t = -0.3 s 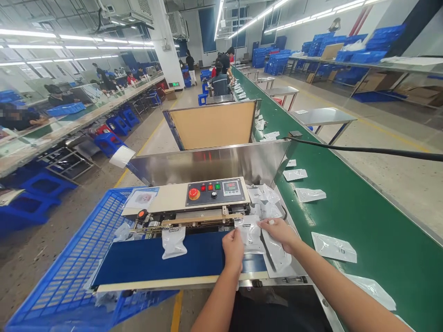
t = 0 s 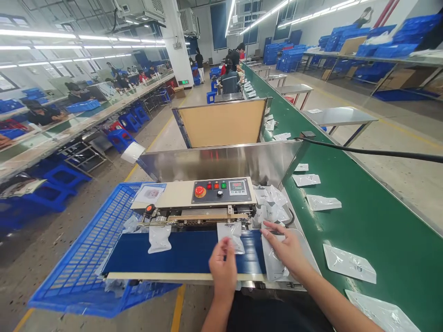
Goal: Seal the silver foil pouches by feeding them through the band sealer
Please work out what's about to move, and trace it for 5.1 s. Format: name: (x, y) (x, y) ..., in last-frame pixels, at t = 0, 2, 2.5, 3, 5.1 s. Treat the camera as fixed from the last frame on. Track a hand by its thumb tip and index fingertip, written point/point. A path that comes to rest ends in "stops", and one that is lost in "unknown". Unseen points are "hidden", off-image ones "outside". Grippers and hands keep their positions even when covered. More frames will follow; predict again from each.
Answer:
silver foil pouch: (274, 258) (208, 233) hidden hidden hidden
silver foil pouch: hidden hidden hidden outside (175, 239)
left hand: (234, 241)/(231, 238) (274, 229)/(270, 230) (271, 235)/(267, 236) (261, 237)/(258, 237) (249, 223)/(250, 232)

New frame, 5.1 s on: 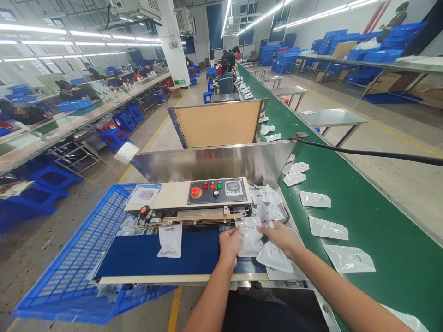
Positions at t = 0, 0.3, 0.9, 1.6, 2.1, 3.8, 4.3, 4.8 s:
silver foil pouch: (249, 237) (226, 237) (226, 237) (226, 237) (226, 237) hidden hidden hidden
silver foil pouch: (275, 257) (275, 267) (266, 250) (239, 238) (202, 240) hidden hidden hidden
silver foil pouch: hidden hidden (296, 274) (269, 247) (261, 238) hidden hidden (136, 240)
silver foil pouch: hidden hidden hidden hidden hidden outside outside (385, 329)
left hand: (244, 223)/(245, 232) (220, 237)/(218, 236) (261, 244)/(266, 244) (228, 226)/(230, 232) (252, 238)/(258, 242) (302, 227)/(295, 227) (263, 239)/(258, 240) (234, 250)/(232, 248)
right hand: (258, 226)/(263, 231) (259, 231)/(260, 229) (274, 239)/(272, 242) (254, 220)/(257, 223) unknown

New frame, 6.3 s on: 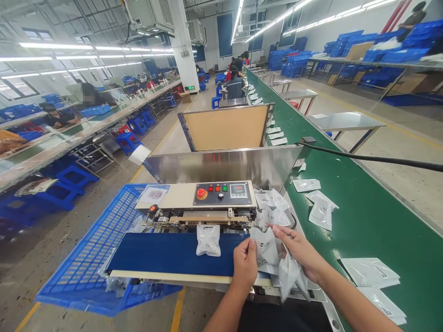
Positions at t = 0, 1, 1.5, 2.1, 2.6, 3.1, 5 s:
silver foil pouch: (264, 247) (216, 241) (216, 241) (216, 241) (216, 241) hidden hidden
silver foil pouch: (288, 275) (265, 251) (266, 246) (229, 242) (229, 242) (229, 242) hidden
silver foil pouch: (302, 281) (280, 274) (301, 274) (280, 261) (267, 246) (269, 249) hidden
left hand: (255, 239)/(265, 248) (261, 254)/(260, 248) (255, 233)/(255, 251) (224, 240)/(223, 237) (265, 247)/(269, 247) (262, 240)/(264, 244) (272, 238)/(268, 236)
right hand: (270, 228)/(266, 234) (257, 225)/(261, 236) (274, 236)/(279, 245) (263, 228)/(264, 232) (282, 229)/(275, 225) (274, 239)/(274, 243) outside

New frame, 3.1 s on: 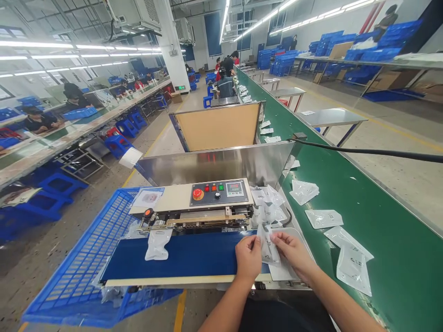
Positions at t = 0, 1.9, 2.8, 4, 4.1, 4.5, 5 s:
silver foil pouch: hidden hidden (405, 299) (240, 237) (230, 238) stops
silver foil pouch: hidden hidden hidden (266, 237) (268, 240) (261, 235) (253, 238)
silver foil pouch: hidden outside hidden (294, 254) (292, 261) (297, 269) (291, 263)
left hand: (260, 236)/(262, 240) (270, 234)/(265, 231) (243, 243)/(239, 241) (225, 228)/(228, 232) (221, 236)/(220, 234) (256, 232)/(263, 235) (246, 226)/(248, 240)
right hand: (271, 234)/(272, 238) outside (406, 300)/(401, 301) (255, 221)/(264, 227) (259, 219)/(264, 230) (271, 223)/(265, 223) (260, 226)/(266, 232)

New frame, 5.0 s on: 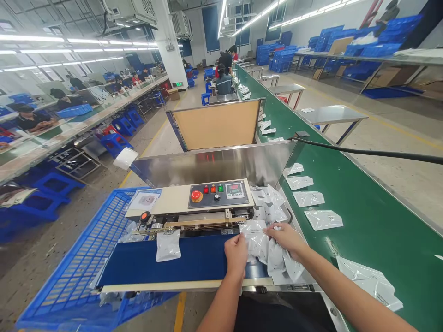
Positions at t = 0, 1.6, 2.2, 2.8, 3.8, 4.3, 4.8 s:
silver foil pouch: (254, 240) (140, 246) (140, 246) hidden hidden hidden hidden
silver foil pouch: (276, 258) (246, 241) (198, 243) (198, 243) hidden hidden hidden
silver foil pouch: (293, 267) (276, 264) (258, 254) (249, 240) hidden hidden (134, 243)
left hand: (246, 228)/(249, 242) (234, 226)/(238, 237) (251, 242)/(258, 252) (241, 226)/(244, 235) (324, 237)/(314, 234) (273, 238)/(267, 237) (248, 249)/(244, 246)
right hand: (261, 228)/(267, 234) (255, 228)/(259, 234) (266, 235)/(261, 231) (256, 225)/(259, 232) outside unknown

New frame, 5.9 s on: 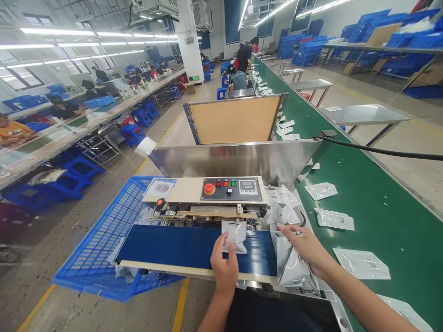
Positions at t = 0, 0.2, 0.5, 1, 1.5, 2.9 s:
silver foil pouch: (234, 236) (217, 234) (217, 234) (217, 234) (217, 234) hidden
silver foil pouch: hidden (272, 245) (278, 249) (255, 234) (217, 234) (217, 234)
silver foil pouch: hidden (285, 274) (302, 277) (280, 252) (273, 250) (217, 233)
silver foil pouch: (321, 297) (302, 283) (319, 284) (299, 259) (296, 267) (265, 244)
left hand: (237, 240)/(233, 233) (272, 246)/(277, 238) (268, 236)/(272, 247) (248, 223)/(249, 228) (275, 246)/(277, 239) (260, 241)/(263, 243)

